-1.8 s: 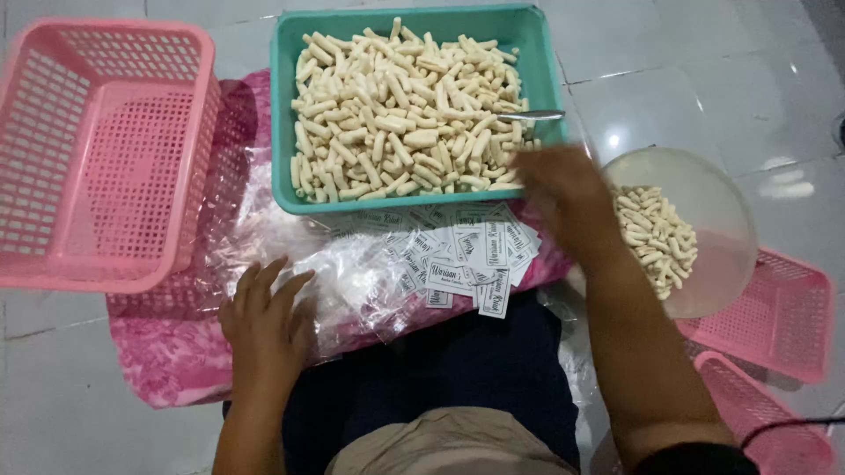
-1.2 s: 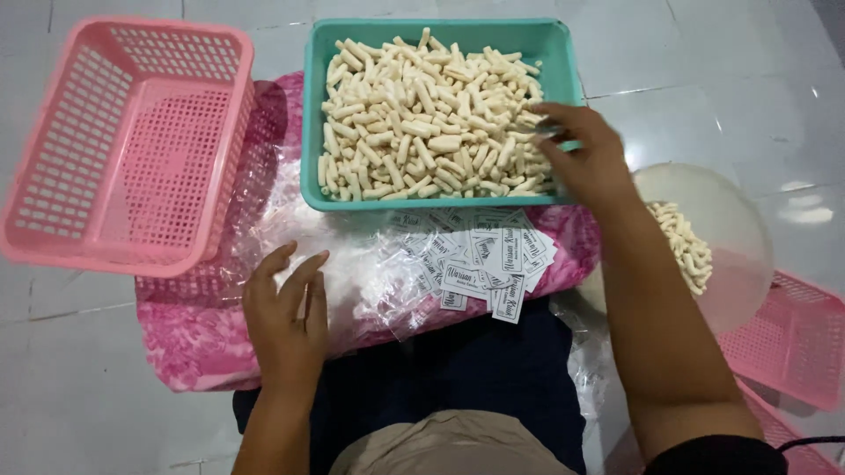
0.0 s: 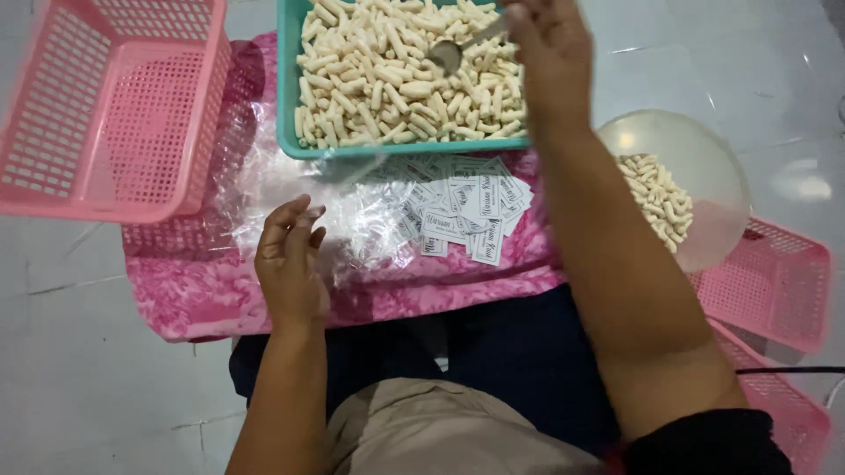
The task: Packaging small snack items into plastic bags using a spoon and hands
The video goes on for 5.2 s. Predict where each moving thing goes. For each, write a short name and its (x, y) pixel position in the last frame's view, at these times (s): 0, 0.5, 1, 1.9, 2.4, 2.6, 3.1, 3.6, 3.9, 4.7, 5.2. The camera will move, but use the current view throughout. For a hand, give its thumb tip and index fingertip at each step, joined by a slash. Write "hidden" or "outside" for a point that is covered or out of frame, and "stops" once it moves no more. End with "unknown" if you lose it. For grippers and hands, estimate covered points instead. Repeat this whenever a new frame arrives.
metal spoon: (478, 38) (529, 82) (517, 87) (516, 95) (516, 95) (516, 95) (516, 95) (516, 95) (516, 95) (516, 95) (521, 108)
small clear plastic bag: (337, 205) (343, 221) (357, 217) (383, 206) (379, 201) (400, 201) (364, 204) (380, 210) (378, 183) (392, 155) (340, 141)
left hand: (306, 223)/(304, 203) (330, 216)/(260, 186) (329, 216)/(327, 219) (380, 194)/(375, 170) (377, 179)/(373, 190) (395, 187)/(397, 180) (360, 170)/(351, 195) (387, 177)/(382, 181) (335, 140)/(363, 108) (349, 107)/(367, 101) (294, 101)/(313, 104)
right hand: (511, 16)/outside (558, 73)/(552, 51) (548, 89)/(591, 42) (406, 170)/(405, 171) (396, 184)/(402, 165) (425, 160)/(428, 160) (399, 178)/(383, 167) (416, 195)/(405, 194) (405, 193)/(392, 180) (401, 169)/(395, 132) (537, 123)/(543, 106)

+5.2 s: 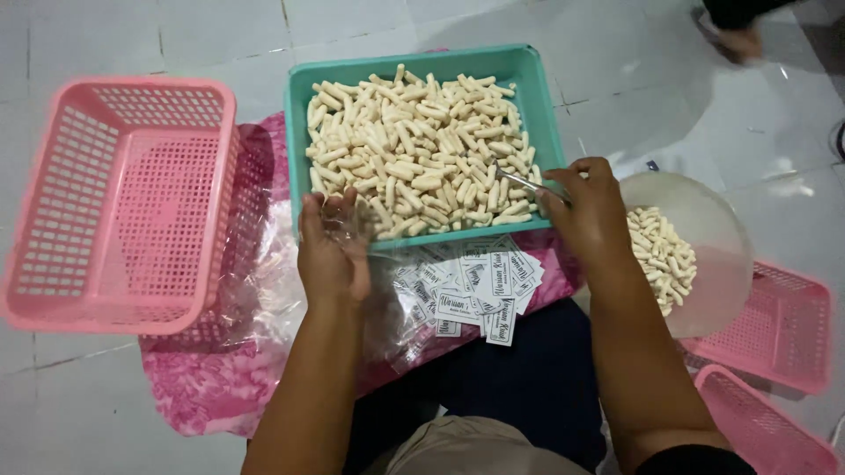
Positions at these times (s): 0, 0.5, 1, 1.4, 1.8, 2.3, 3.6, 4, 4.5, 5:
metal spoon: (526, 183) (535, 160) (513, 142) (512, 129) (446, 151) (518, 156) (522, 137) (505, 141) (464, 134) (522, 143)
small clear plastic bag: (349, 231) (343, 234) (380, 183) (379, 176) (388, 167) (384, 165) (386, 150) (384, 155) (395, 162) (385, 149)
portion of pale snack sticks: hidden hidden hidden (467, 143) (384, 156) (375, 163) (377, 149) (373, 153) (391, 162) (381, 150)
left hand: (301, 198)/(319, 197) (288, 202)/(306, 202) (296, 167)/(321, 159) (293, 160)/(322, 152) (308, 154)/(338, 152) (295, 152)/(327, 152) (301, 146)/(331, 150) (299, 152)/(329, 155) (322, 154)/(352, 158) (301, 146)/(333, 149)
right hand: (542, 195)/(546, 177) (552, 163)/(561, 148) (550, 115)/(529, 130) (585, 84)/(560, 102) (470, 164)/(461, 163) (533, 139)/(531, 131) (553, 110)/(547, 103) (554, 115)/(551, 110) (505, 101)/(504, 87) (547, 112)/(541, 98)

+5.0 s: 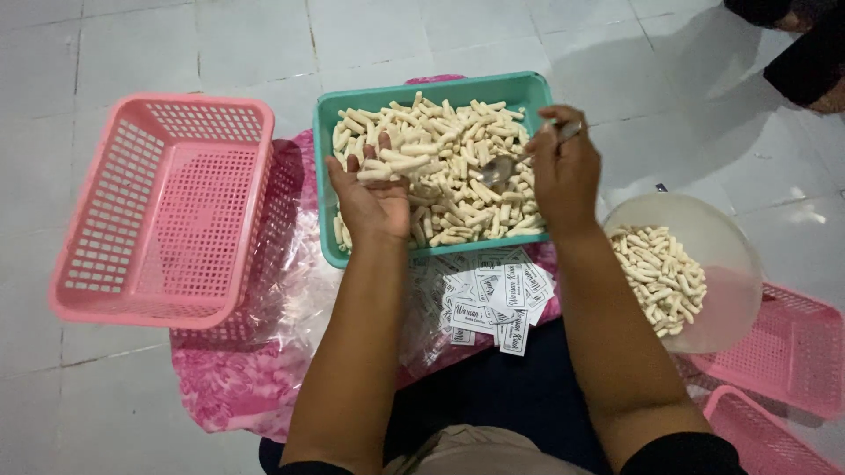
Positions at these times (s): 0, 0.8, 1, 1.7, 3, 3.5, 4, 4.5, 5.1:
metal spoon: (526, 154) (526, 114) (504, 111) (518, 150) (472, 191) stops
small clear plastic bag: (399, 162) (400, 161) (405, 163) (398, 169) (398, 183) (425, 184) (430, 172) (419, 204) (418, 250)
portion of pale snack sticks: (395, 164) (397, 162) (403, 164) (395, 169) (395, 183) (422, 185) (427, 176) (412, 210) (414, 256)
left hand: (323, 158)/(351, 162) (328, 164)/(355, 157) (333, 166)/(358, 162) (322, 166)/(349, 169) (334, 178)/(361, 172) (377, 181)/(411, 178) (376, 197)/(375, 174) (419, 237)/(410, 220) (411, 264)/(413, 248)
right hand: (548, 127)/(542, 115) (568, 86)/(567, 67) (529, 96)/(530, 74) (559, 127)/(558, 120) (534, 192)/(543, 173) (453, 191)/(448, 187) (458, 142)/(464, 135) (467, 169)/(459, 168) (462, 239)/(441, 215)

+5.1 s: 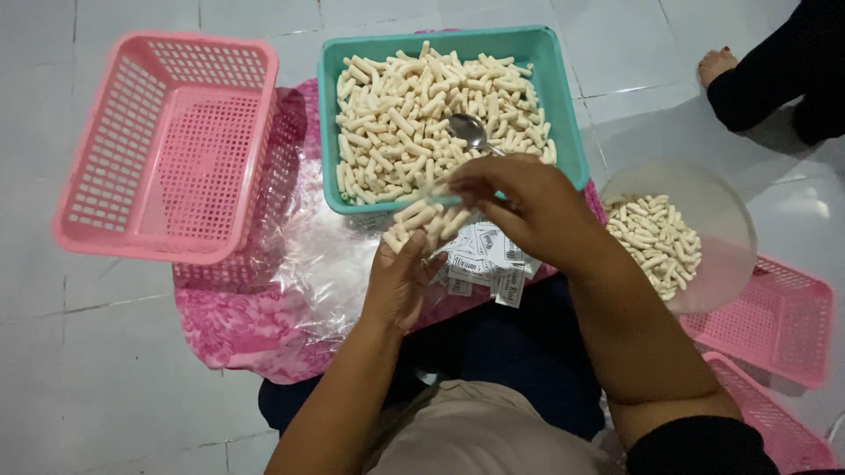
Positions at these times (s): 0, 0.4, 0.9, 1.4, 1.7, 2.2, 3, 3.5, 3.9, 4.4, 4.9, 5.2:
small clear plastic bag: (428, 218) (428, 232) (439, 245) (439, 237) (439, 237) (433, 240) (445, 304) (444, 309) (412, 301) (415, 304) (410, 302) (420, 307)
portion of pale snack sticks: (424, 224) (421, 238) (433, 252) (431, 241) (431, 241) (426, 245) (440, 310) (437, 319) (408, 305) (413, 307) (408, 305) (418, 309)
left hand: (419, 233)/(420, 217) (401, 229)/(417, 208) (400, 229)/(421, 199) (421, 243)/(421, 213) (420, 244)/(415, 217) (423, 246)/(412, 218) (447, 310)/(445, 269) (444, 343)/(447, 318) (418, 318)/(410, 279) (429, 323)/(414, 274) (424, 320)/(409, 277) (431, 327)/(420, 282)
right hand: (475, 207)/(456, 181) (458, 235)/(454, 209) (456, 249)/(448, 220) (463, 238)/(461, 229) (467, 231)/(463, 218) (462, 251)/(459, 225) (451, 289)/(456, 286) (518, 254)/(514, 239) (499, 262)/(503, 232) (505, 247)/(501, 241) (512, 240)/(532, 208) (533, 235)/(524, 225)

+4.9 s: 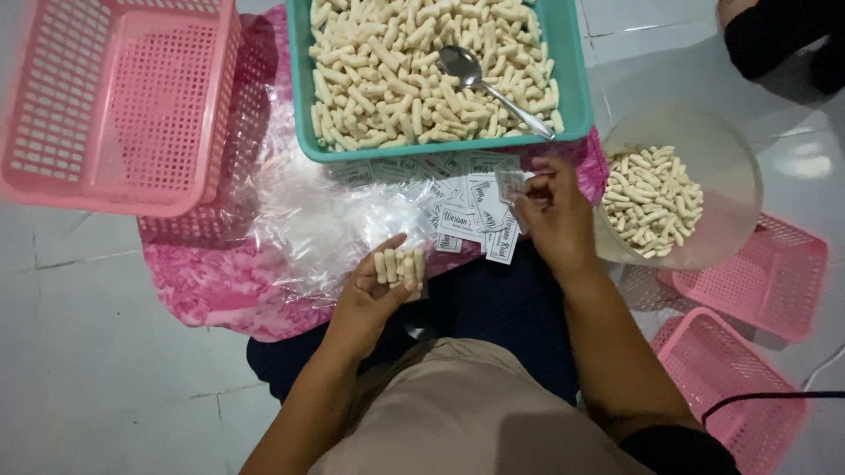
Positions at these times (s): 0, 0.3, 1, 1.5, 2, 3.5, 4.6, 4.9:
small clear plastic bag: (403, 265) (413, 271) (415, 289) (425, 277) (421, 277) (407, 266) (418, 277) (407, 282)
portion of pale snack sticks: (400, 268) (411, 272) (411, 292) (417, 288) (409, 285) (400, 271) (407, 282) (405, 283)
printed paper label: (512, 186) (515, 192) (461, 201) (436, 256) (429, 270) (411, 275) (419, 282) (409, 290)
left hand: (417, 285)/(402, 238) (424, 291)/(414, 243) (421, 313)/(422, 257) (426, 307)/(429, 258) (422, 303)/(423, 257) (422, 281)/(414, 251) (389, 263)/(406, 247) (384, 272)/(364, 248)
right hand: (513, 199)/(537, 164) (537, 195)/(529, 184) (486, 189)/(475, 184) (459, 237)/(437, 222) (444, 267)/(428, 229) (449, 272)/(446, 253) (436, 266)/(428, 255) (423, 289)/(420, 268)

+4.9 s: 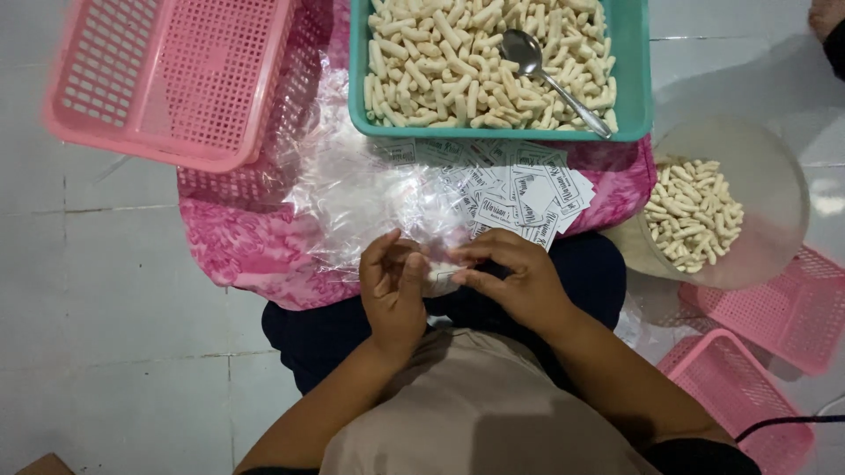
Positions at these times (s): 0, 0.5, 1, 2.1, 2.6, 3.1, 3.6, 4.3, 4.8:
small clear plastic bag: (440, 269) (447, 268) (467, 269) (453, 244) outside (268, 18) outside stops
portion of pale snack sticks: (442, 270) (440, 270) (451, 268) (439, 247) (383, 173) (321, 93) (254, 5) stops
printed paper label: (444, 277) (453, 271) (474, 270) (460, 245) outside (270, 16) outside stops
small clear plastic bag: hidden hidden hidden hidden hidden hidden hidden (442, 199) (450, 235)
left hand: (417, 256)/(399, 229) (432, 260)/(405, 226) (452, 271)/(421, 227) (464, 267)/(443, 231) outside (253, 7)/outside (359, 238)/(362, 216) (362, 238)/(365, 210) (459, 266)/(433, 241)
right hand: (455, 278)/(455, 256) (451, 281)/(456, 258) (477, 266)/(479, 242) (479, 217)/(481, 211) (493, 215)/(492, 197) (470, 217)/(463, 204) (399, 213)/(393, 182) (478, 168)/(474, 162) (473, 218)/(478, 212)

